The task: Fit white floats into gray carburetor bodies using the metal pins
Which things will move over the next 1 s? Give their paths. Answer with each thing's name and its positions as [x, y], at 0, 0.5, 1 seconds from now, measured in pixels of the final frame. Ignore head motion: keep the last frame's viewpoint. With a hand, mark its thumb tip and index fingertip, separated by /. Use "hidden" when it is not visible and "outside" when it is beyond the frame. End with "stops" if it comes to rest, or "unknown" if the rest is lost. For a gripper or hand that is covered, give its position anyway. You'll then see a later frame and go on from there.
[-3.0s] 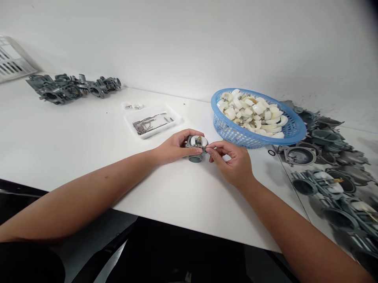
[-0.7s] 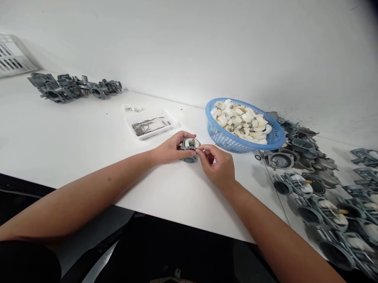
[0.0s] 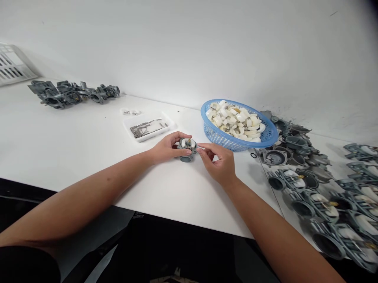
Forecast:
right hand: [199, 150]/[196, 146] [187, 162]/[194, 138] [185, 168]/[193, 147]

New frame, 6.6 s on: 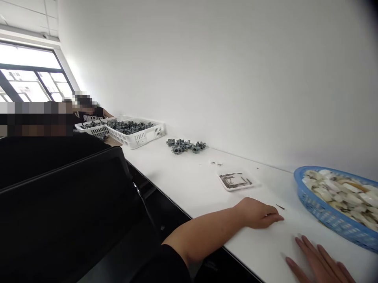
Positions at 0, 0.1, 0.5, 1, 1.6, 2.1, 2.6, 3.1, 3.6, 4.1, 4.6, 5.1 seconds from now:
gray carburetor body: [178, 149] [178, 149] [178, 149] [179, 148] [180, 159] [215, 182] [300, 200] [303, 204] [292, 201] [284, 198] [287, 204] [290, 207]
left hand: [283, 221]/[272, 222] [267, 216]/[269, 215] [179, 169]/[168, 161] [182, 152]/[174, 146] [179, 163]/[177, 158] [208, 185]/[206, 177] [291, 209]/[292, 186] [301, 217]/[290, 187] [283, 212]/[281, 192] [270, 203]/[279, 191] [270, 207]/[280, 197] [271, 211]/[276, 196]

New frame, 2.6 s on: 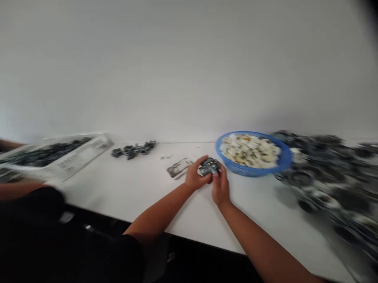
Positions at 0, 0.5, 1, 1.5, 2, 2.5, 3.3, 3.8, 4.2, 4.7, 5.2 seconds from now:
gray carburetor body: [209, 167] [213, 169] [211, 169] [207, 169] [211, 172] [213, 173] [209, 173] [213, 173] [214, 175] [216, 179] [217, 178]
white plastic float: hidden hidden hidden hidden hidden hidden hidden [232, 153] [244, 155] [223, 167] [232, 171]
left hand: [211, 175]/[208, 158] [218, 177]/[210, 158] [212, 178]/[210, 163] [204, 175]/[208, 162] [205, 178]/[210, 167] [207, 180]/[208, 167] [211, 179]/[207, 169] [217, 179]/[209, 177] [219, 183]/[208, 179] [221, 191]/[213, 180] [217, 178]/[211, 168]
right hand: [216, 174]/[217, 163] [212, 171]/[219, 163] [209, 174]/[217, 167] [205, 176]/[212, 163] [206, 177]/[214, 167] [208, 179]/[216, 172] [212, 167]/[218, 151] [230, 157]/[234, 159] [239, 158]/[241, 156] [228, 172]/[223, 165] [233, 173]/[232, 166]

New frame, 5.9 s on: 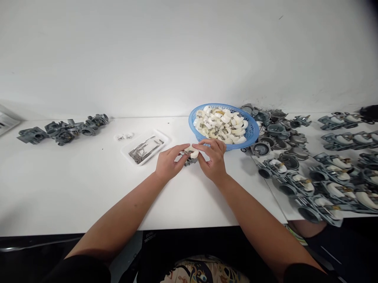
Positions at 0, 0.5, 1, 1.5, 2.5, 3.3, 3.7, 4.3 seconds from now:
left hand: [188, 154]/[189, 146] [182, 147]/[183, 144] [184, 149]/[186, 146] [192, 163]/[194, 145] [196, 170]/[193, 148] [193, 168]/[191, 148] [192, 160]/[189, 148] [192, 160]/[189, 148]
right hand: [199, 150]/[193, 146] [193, 153]/[189, 145] [194, 153]/[191, 149] [197, 154]/[194, 150] [191, 161]/[191, 147] [196, 158]/[191, 147] [199, 159]/[193, 150] [199, 160]/[194, 156]

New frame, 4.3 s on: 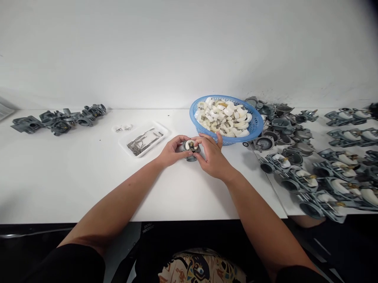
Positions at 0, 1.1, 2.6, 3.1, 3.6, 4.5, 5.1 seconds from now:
gray carburetor body: [190, 149] [188, 150] hidden hidden [184, 154] [188, 150] [189, 149]
thin metal pin: hidden hidden hidden [136, 145] [135, 130] [211, 140] [199, 146]
right hand: [199, 153]/[195, 148] [194, 153]/[193, 140] [153, 146]/[151, 142] [143, 149]/[141, 150] [137, 130]/[136, 130] [214, 143]/[213, 143] [200, 147]/[205, 143]

